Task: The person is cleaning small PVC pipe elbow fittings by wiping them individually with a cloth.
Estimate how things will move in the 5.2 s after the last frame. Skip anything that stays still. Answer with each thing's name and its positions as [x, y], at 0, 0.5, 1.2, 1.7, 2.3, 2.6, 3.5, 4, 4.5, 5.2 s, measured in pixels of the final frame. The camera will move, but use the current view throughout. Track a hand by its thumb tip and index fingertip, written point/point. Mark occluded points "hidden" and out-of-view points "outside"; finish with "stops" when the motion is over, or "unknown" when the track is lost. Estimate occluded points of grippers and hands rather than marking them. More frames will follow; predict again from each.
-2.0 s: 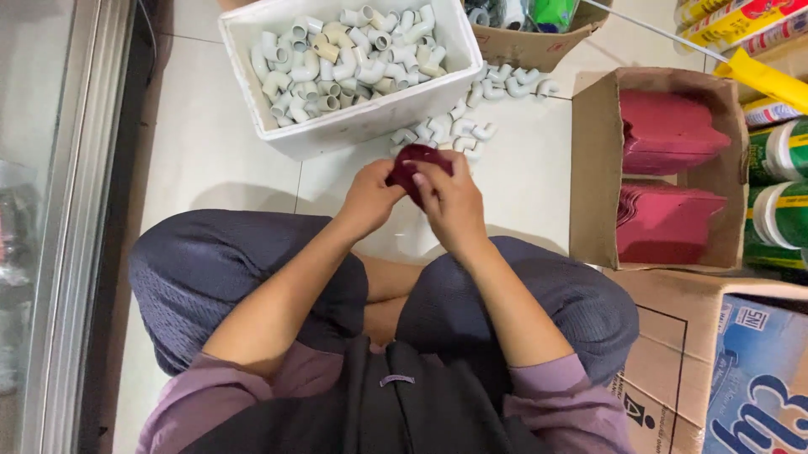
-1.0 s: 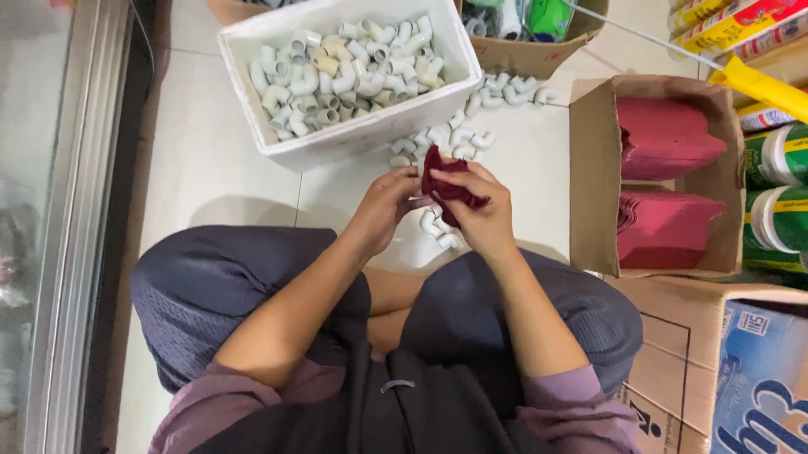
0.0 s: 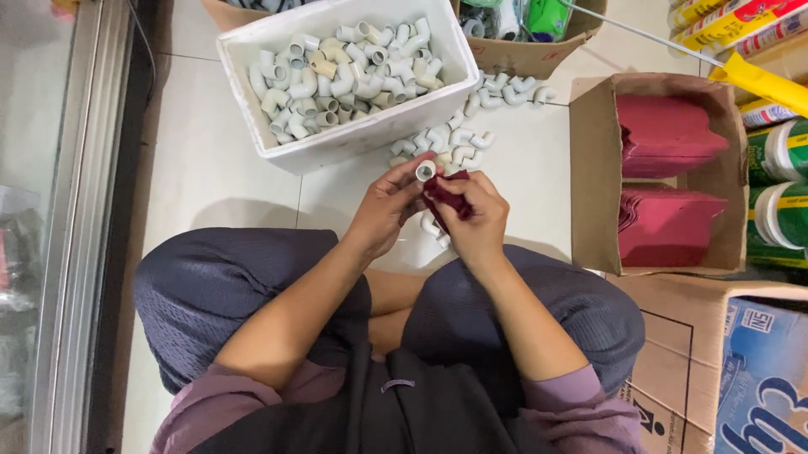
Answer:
dark red cloth: [448, 195] [443, 196] [553, 148] [534, 158] [449, 215] [446, 211] [436, 199] [436, 223] [497, 159] [540, 166]
white PVC elbow: [425, 173] [411, 192] hidden hidden hidden hidden hidden hidden hidden hidden
white PVC elbow: hidden hidden hidden [467, 196] [434, 178] [433, 180] [421, 176] [418, 165] hidden hidden
left hand: [428, 183]/[430, 155] [435, 193]/[424, 172] [478, 213]/[477, 197] [473, 206]/[461, 195] [428, 186]/[431, 170] [442, 191]/[438, 169] [418, 185]/[425, 179] [412, 168]/[417, 169] [451, 142]/[448, 157] [437, 225]/[438, 216]
right hand: [430, 191]/[438, 183] [429, 203]/[420, 185] [546, 151]/[576, 132] [539, 152]/[549, 139] [448, 179]/[442, 168] [447, 182]/[446, 180] [430, 189]/[437, 158] [432, 200]/[429, 192] [524, 149]/[509, 137] [553, 142]/[546, 152]

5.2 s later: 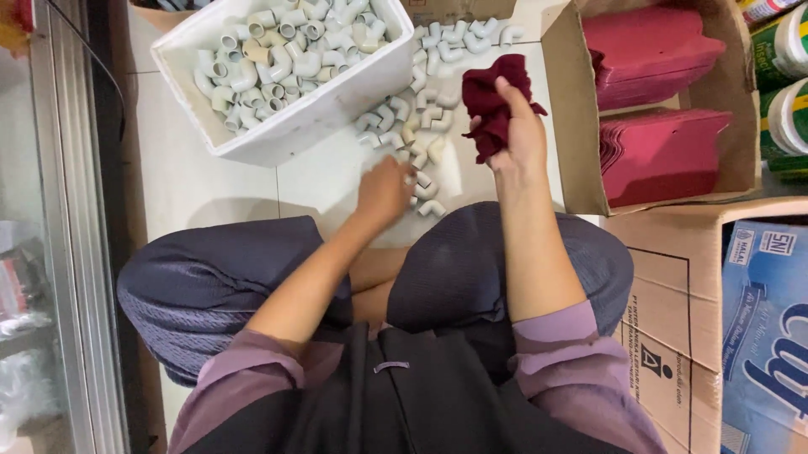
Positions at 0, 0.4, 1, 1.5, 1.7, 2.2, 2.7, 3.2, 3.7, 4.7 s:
dark red cloth: [495, 103] [480, 95] [380, 165] [351, 146] [387, 141] [394, 151] [361, 154] [398, 151] [394, 151] [379, 156]
white PVC elbow: hidden [398, 180] [378, 154] [333, 128] [339, 125] [338, 134] [320, 156] [337, 146] [336, 159] hidden
white PVC elbow: hidden hidden hidden hidden hidden hidden [378, 127] [371, 132] [365, 137] [354, 143]
left hand: [412, 187]/[411, 177] [406, 183]/[397, 175] [361, 152]/[369, 138] [327, 128]/[346, 134] [317, 123]/[340, 124] [322, 129]/[337, 126] [360, 150]/[332, 149] [321, 124]/[335, 138] [353, 142]/[357, 140] [334, 136]/[362, 134]
right hand: [500, 73]/[501, 87] [491, 83]/[496, 76] [385, 127]/[376, 117] [358, 163]/[333, 157] [386, 147]/[377, 127] [390, 127]/[410, 105] [377, 147]/[381, 146] [395, 131]/[395, 107] [378, 144]/[384, 122] [361, 154]/[367, 119]

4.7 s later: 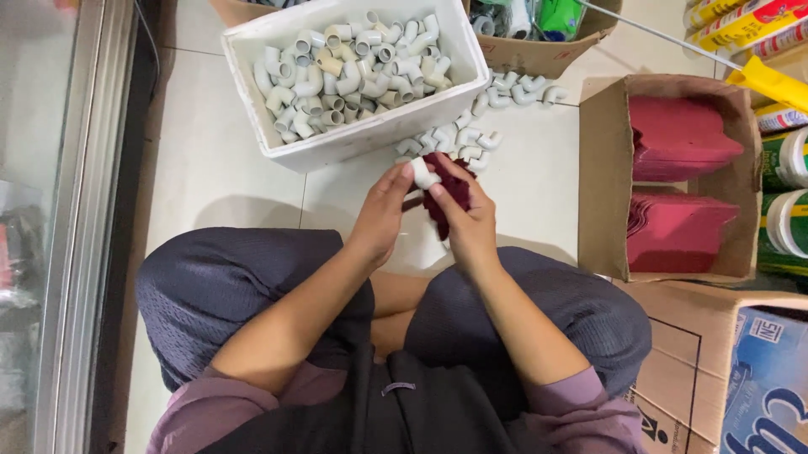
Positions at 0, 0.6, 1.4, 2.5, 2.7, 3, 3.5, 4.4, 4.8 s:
dark red cloth: [448, 192] [463, 187] [537, 159] [464, 188] [471, 181] [469, 180] [455, 187] [530, 163] [572, 149]
white PVC elbow: [424, 175] [442, 180] hidden hidden hidden hidden hidden hidden hidden
white PVC elbow: hidden hidden hidden [438, 179] [448, 177] [443, 175] [430, 155] [412, 119] hidden
left hand: [409, 165]/[428, 166] [435, 170]/[427, 151] [454, 251]/[457, 240] [452, 193]/[436, 168] [434, 185]/[426, 167] [438, 172]/[442, 176] [427, 171]/[431, 163] [389, 116]/[399, 113] [427, 189]/[423, 185]
right hand: [433, 188]/[441, 155] [431, 200]/[443, 176] [563, 133]/[540, 136] [444, 186]/[447, 151] [436, 187]/[452, 160] [436, 190]/[457, 165] [439, 185]/[441, 155] [534, 164]/[541, 156] [575, 141]/[581, 127]

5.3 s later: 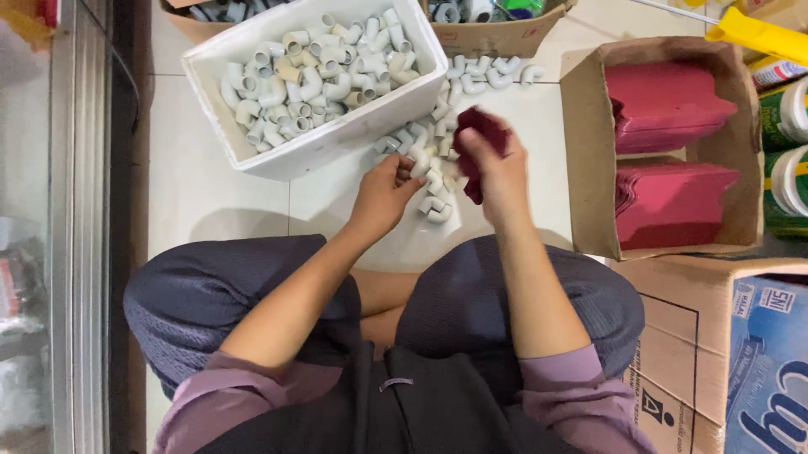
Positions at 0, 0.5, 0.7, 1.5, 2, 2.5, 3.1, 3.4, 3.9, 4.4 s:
dark red cloth: [477, 149] [443, 184] [439, 181] [410, 189] [425, 165] [525, 136] [509, 143] [434, 157] [433, 171] [433, 192]
white PVC elbow: [418, 161] [417, 187] [395, 177] [387, 164] [388, 168] hidden hidden hidden hidden hidden
white PVC elbow: [439, 214] [439, 214] [439, 214] [439, 214] [439, 214] [439, 214] [451, 180] [435, 177] [401, 172] [408, 176]
left hand: [425, 181]/[413, 172] [413, 206]/[418, 187] [391, 178]/[399, 167] [382, 162]/[398, 155] [414, 181]/[396, 146] [412, 177]/[407, 152] [449, 193]/[442, 189] [421, 173]/[429, 172] [395, 165]/[412, 177] [421, 190]/[404, 153]
right hand: [469, 129]/[473, 118] [446, 145]/[427, 153] [415, 191]/[421, 168] [390, 188]/[399, 182] [413, 165]/[408, 149] [560, 113]/[535, 101] [541, 112]/[516, 114] [422, 163]/[408, 150] [408, 180]/[408, 150] [426, 164]/[419, 158]

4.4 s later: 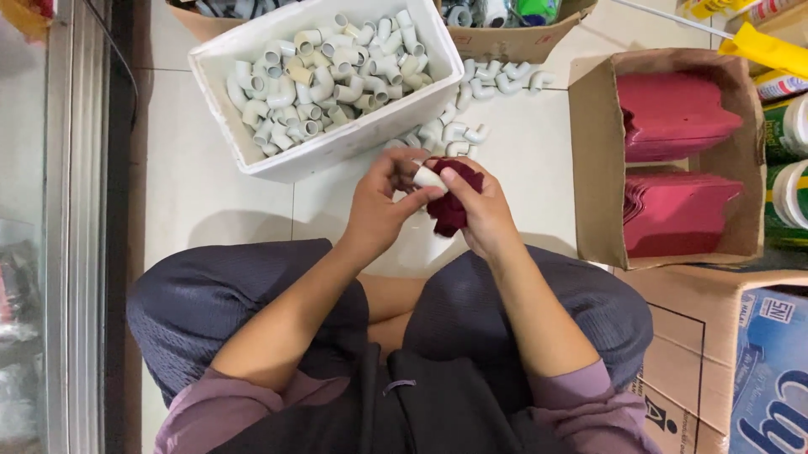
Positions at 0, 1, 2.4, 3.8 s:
dark red cloth: [453, 197] [442, 183] [548, 147] [443, 189]
left hand: [442, 195]/[424, 156] [427, 187]/[425, 171] [423, 210]/[416, 204] [415, 180]/[422, 182]
right hand: [447, 168]/[439, 161] [439, 179]/[424, 155] [575, 128]/[550, 123] [412, 201]/[426, 169]

